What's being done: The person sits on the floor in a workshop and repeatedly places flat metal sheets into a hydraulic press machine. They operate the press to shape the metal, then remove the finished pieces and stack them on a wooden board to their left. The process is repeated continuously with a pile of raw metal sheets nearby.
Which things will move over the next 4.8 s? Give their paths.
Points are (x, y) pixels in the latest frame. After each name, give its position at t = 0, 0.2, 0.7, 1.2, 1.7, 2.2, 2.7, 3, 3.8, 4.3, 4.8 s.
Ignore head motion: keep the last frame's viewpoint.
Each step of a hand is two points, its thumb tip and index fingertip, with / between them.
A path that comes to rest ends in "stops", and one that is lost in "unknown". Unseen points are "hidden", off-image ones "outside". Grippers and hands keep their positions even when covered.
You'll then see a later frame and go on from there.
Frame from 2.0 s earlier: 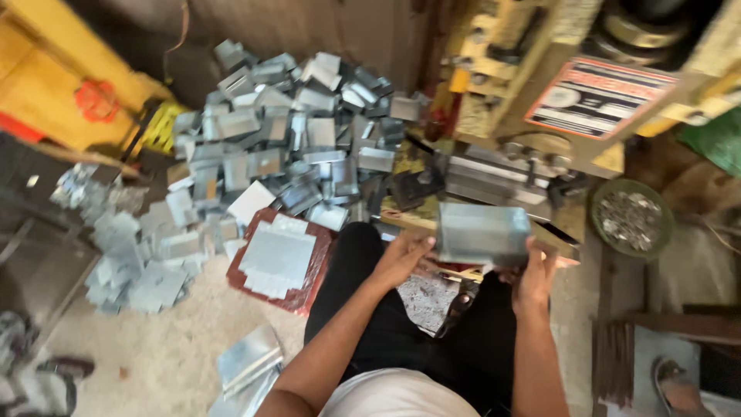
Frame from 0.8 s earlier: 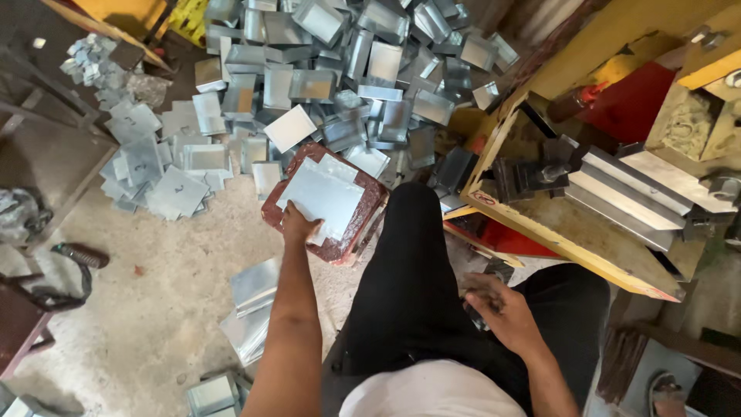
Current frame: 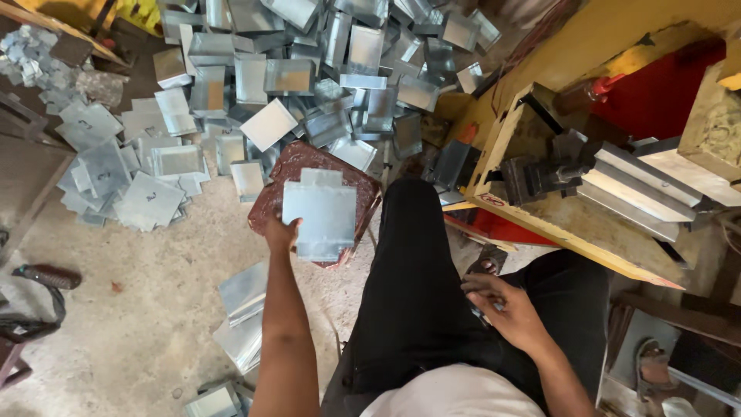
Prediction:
notched galvanized metal sheet: (320, 214) (299, 216) (290, 222) (291, 219) (395, 203) (568, 241) (595, 210) (599, 204) (624, 189) (648, 217) (590, 199)
left hand: (307, 215)/(280, 202) (285, 219)/(254, 213) (299, 223)/(263, 206) (273, 219)/(242, 221) (372, 239)/(386, 223) (538, 213)/(542, 181) (535, 215)/(530, 207) (531, 207)/(534, 194) (518, 177)/(541, 186) (571, 238)/(584, 227) (529, 198)/(530, 198)
right hand: (472, 296)/(467, 276) (470, 297)/(465, 278) (477, 296)/(471, 278) (474, 291)/(468, 274) (502, 277)/(483, 268) (610, 286)/(601, 262) (636, 250)/(638, 227) (636, 260)/(652, 236) (726, 278)/(675, 233) (656, 269)/(626, 259) (669, 268)/(671, 253)

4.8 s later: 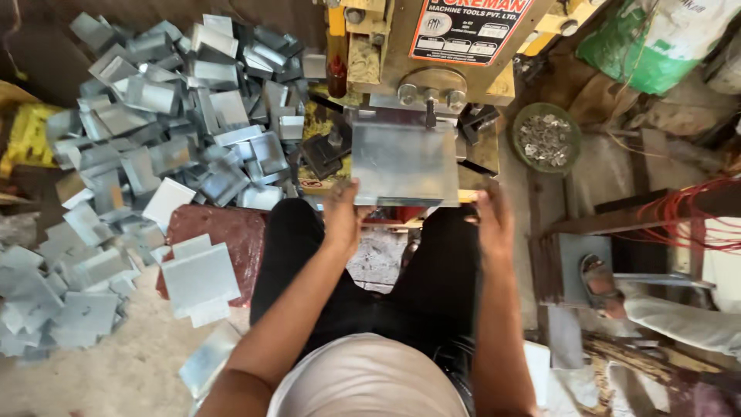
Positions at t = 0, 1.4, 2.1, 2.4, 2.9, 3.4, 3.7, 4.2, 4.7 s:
notched galvanized metal sheet: (404, 162) (417, 150) (411, 153) (409, 151) (418, 144) (435, 207) (420, 180) (421, 151) (413, 142)
left hand: (355, 181)/(359, 180) (355, 177)/(381, 176) (369, 186)/(371, 171) (375, 214)/(385, 205) (410, 196)/(405, 181) (390, 208)/(398, 212) (315, 158)/(374, 160) (390, 210)/(364, 169) (364, 170)/(361, 153)
right hand: (481, 191)/(485, 179) (465, 156)/(460, 161) (420, 192)/(410, 194) (418, 190)/(410, 195) (453, 204)/(432, 205) (503, 195)/(471, 188) (478, 187)/(472, 167) (449, 185)/(462, 170) (433, 178)/(456, 149)

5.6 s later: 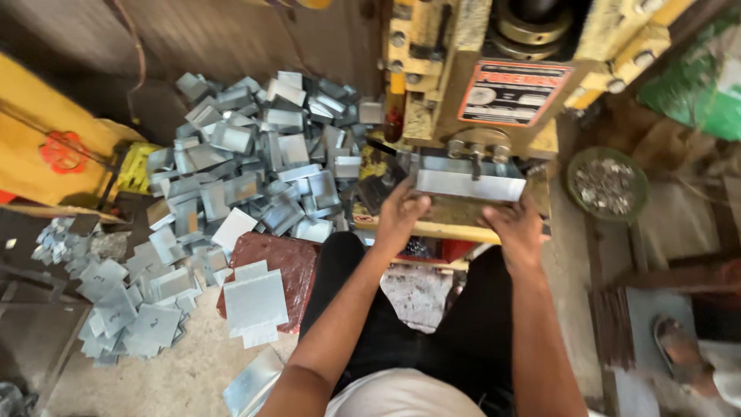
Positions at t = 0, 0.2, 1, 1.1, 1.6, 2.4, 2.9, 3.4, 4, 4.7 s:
notched galvanized metal sheet: (469, 189) (445, 203) (339, 268) (291, 241) (235, 155) stops
notched galvanized metal sheet: (255, 303) (255, 303) (255, 303) (255, 303) (238, 310) (257, 236) (381, 237) (437, 209) (441, 199) (442, 186)
left hand: (429, 199)/(414, 172) (404, 214)/(396, 192) (321, 281)/(325, 279) (287, 267)/(286, 258) (234, 310)/(218, 339) (238, 277)/(232, 271) (372, 291)/(377, 278) (408, 255)/(397, 225) (390, 214)/(400, 216) (373, 199)/(405, 198)
right hand: (487, 209)/(505, 187) (501, 225)/(481, 215) (402, 294)/(399, 260) (388, 297)/(379, 278) (374, 297)/(367, 286) (396, 265)/(387, 262) (471, 289)/(422, 253) (478, 241)/(471, 221) (497, 223)/(493, 206) (512, 185)/(493, 186)

